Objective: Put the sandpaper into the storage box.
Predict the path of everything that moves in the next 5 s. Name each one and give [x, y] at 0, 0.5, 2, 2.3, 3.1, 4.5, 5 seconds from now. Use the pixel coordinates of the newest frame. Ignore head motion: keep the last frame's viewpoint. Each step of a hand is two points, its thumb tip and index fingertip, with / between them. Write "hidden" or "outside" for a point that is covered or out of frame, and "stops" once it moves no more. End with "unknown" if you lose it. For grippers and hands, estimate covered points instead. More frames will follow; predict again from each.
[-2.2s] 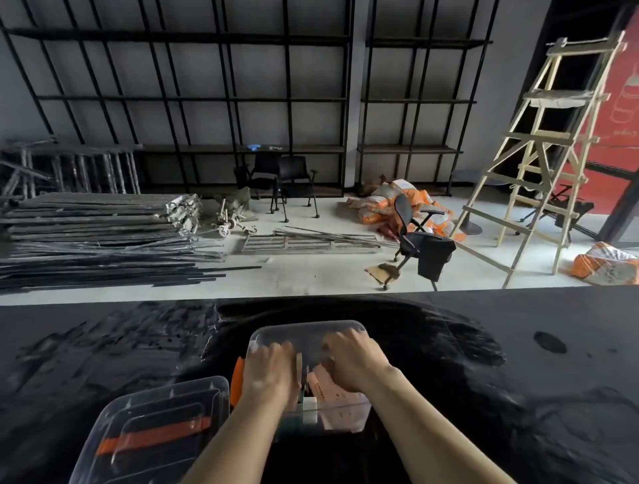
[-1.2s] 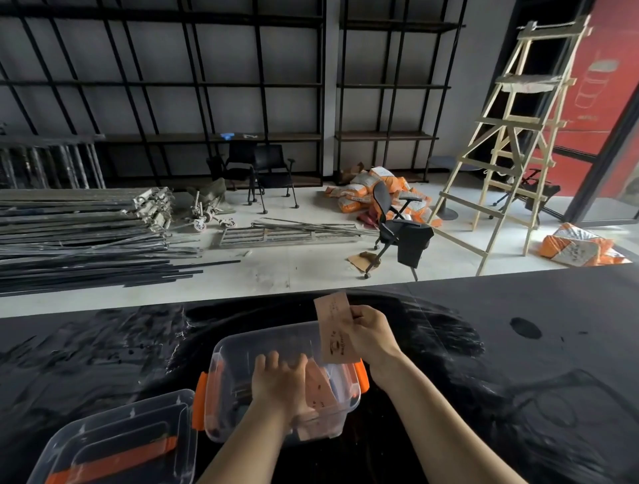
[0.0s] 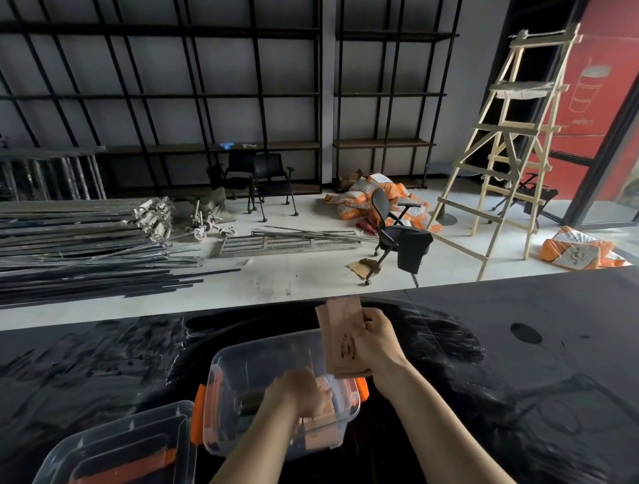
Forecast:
stack of brown sandpaper sheets: [342, 336] [344, 342] [283, 311] [280, 316] [291, 328] [311, 385] [321, 389]
left hand: [328, 387]/[311, 399] [327, 397]/[304, 365] [284, 318]/[266, 300] [271, 292]/[267, 294] [261, 303]/[263, 305] [305, 378]/[309, 380] unknown
right hand: [355, 322]/[354, 313] [357, 330]/[355, 318] [307, 316]/[308, 312] [306, 306]/[303, 310] [327, 296]/[322, 319] [336, 342]/[332, 325] [340, 343]/[337, 323]

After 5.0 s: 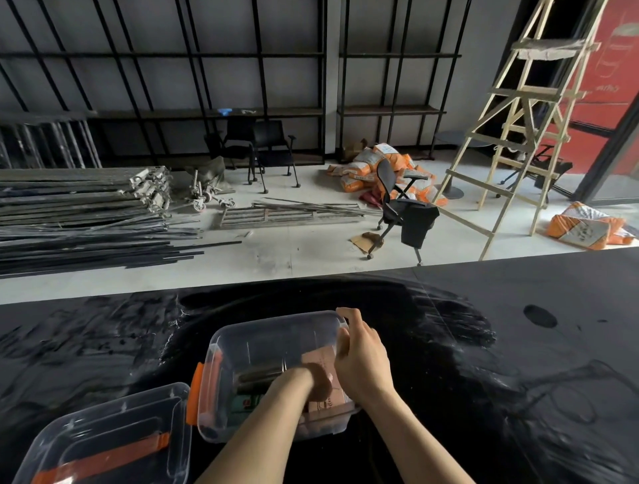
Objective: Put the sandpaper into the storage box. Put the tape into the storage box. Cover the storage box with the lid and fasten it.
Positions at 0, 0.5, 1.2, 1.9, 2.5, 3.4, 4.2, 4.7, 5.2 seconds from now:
clear storage box with orange latches: [278, 377] [278, 377] [277, 378] [270, 391] [259, 413] [282, 391] stops
clear lid with orange handle: [106, 449] [106, 449] [106, 449] [106, 449] [106, 449] [106, 449] [51, 463] [181, 306] [274, 282]
stack of brown sandpaper sheets: [323, 382] [332, 385] [324, 393] [304, 415] [310, 407] stops
green bottle with white cap: [247, 403] [247, 403] [247, 403] [247, 403] [194, 473] [249, 416] stops
right hand: [343, 328]/[340, 306] [343, 328]/[340, 306] [338, 339]/[338, 305] [302, 398]/[297, 396] [244, 443]/[249, 420] [239, 323]/[229, 332] [98, 416]/[119, 412] [261, 285]/[257, 276] [346, 273]/[345, 259]

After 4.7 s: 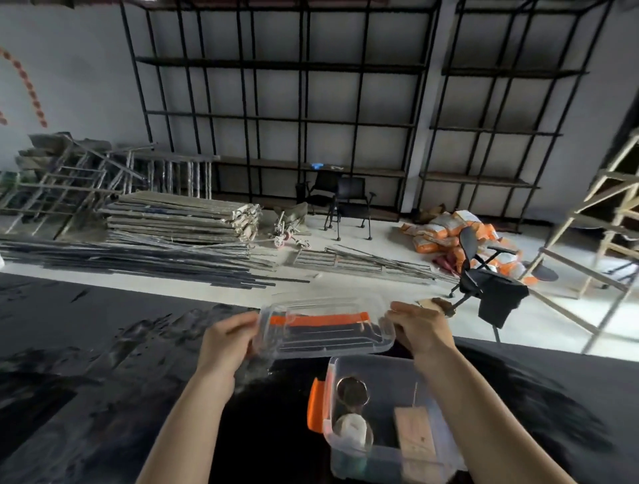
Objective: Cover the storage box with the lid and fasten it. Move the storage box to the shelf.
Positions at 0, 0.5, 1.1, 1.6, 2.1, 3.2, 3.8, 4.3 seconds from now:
clear storage box with orange latches: [387, 419] [387, 419] [387, 419] [387, 419] [387, 419] [395, 418] [392, 417] [458, 426]
clear lid with orange handle: [323, 325] [399, 324] [394, 348] [401, 394] [399, 400] [395, 387] [392, 384] [458, 391]
stack of brown sandpaper sheets: [416, 441] [416, 441] [416, 441] [416, 441] [416, 441] [424, 427] [424, 426] [491, 441]
green bottle with white cap: [350, 443] [350, 443] [350, 443] [350, 443] [350, 443] [356, 426] [353, 425] [409, 427]
small metal can: [351, 395] [351, 395] [351, 395] [351, 395] [351, 395] [363, 383] [359, 383] [419, 387]
left hand: [263, 327]/[265, 316] [334, 330]/[336, 308] [352, 340]/[327, 321] [348, 380]/[346, 359] [347, 390]/[342, 375] [341, 371]/[329, 358] [344, 365]/[337, 347] [416, 370]/[400, 347]
right hand: [383, 324]/[386, 315] [464, 331]/[462, 318] [444, 342]/[452, 343] [458, 394]/[459, 377] [455, 391]/[476, 378] [455, 387]/[466, 365] [451, 368]/[450, 366] [516, 389]/[522, 379]

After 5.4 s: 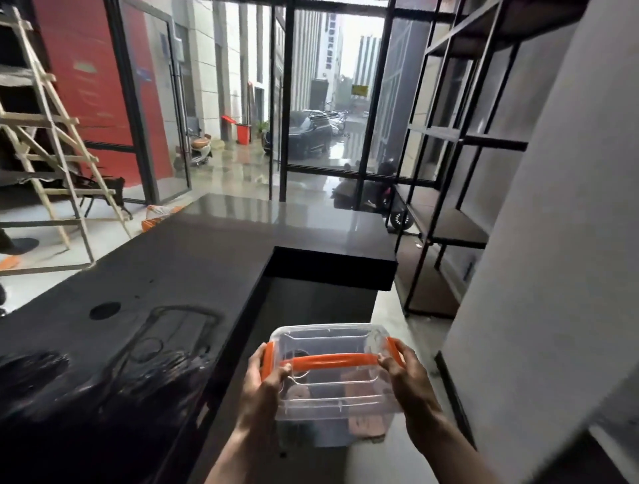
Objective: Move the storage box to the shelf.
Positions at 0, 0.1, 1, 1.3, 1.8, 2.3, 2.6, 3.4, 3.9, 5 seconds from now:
clear storage box with orange latches: [332, 401] [359, 407] [486, 418] [462, 348] [454, 279] [446, 237] [427, 222] [394, 190] [408, 187] [433, 211]
clear lid with orange handle: [332, 365] [360, 373] [487, 393] [463, 329] [456, 265] [446, 228] [426, 215] [393, 185] [409, 182] [436, 206]
stack of brown sandpaper sheets: [364, 409] [388, 415] [502, 428] [477, 359] [466, 290] [453, 247] [432, 231] [398, 197] [412, 193] [435, 215]
green bottle with white cap: [298, 411] [327, 417] [466, 423] [444, 350] [441, 279] [438, 237] [420, 223] [389, 190] [401, 186] [431, 212]
small metal can: [297, 365] [326, 372] [467, 392] [446, 326] [443, 262] [438, 225] [419, 213] [388, 183] [404, 179] [436, 207]
left hand: [289, 368]/[276, 344] [319, 374]/[303, 349] [468, 386]/[440, 362] [440, 321]/[425, 309] [437, 260]/[428, 253] [434, 223]/[425, 220] [418, 211]/[409, 209] [386, 183]/[380, 182] [403, 179]/[401, 178] [429, 202]/[435, 201]
right hand: [380, 350]/[388, 337] [408, 362]/[415, 350] [524, 392]/[529, 386] [495, 329]/[502, 331] [480, 265]/[484, 266] [462, 225]/[465, 226] [438, 213]/[441, 213] [402, 184]/[405, 184] [418, 183]/[421, 183] [437, 211]/[443, 213]

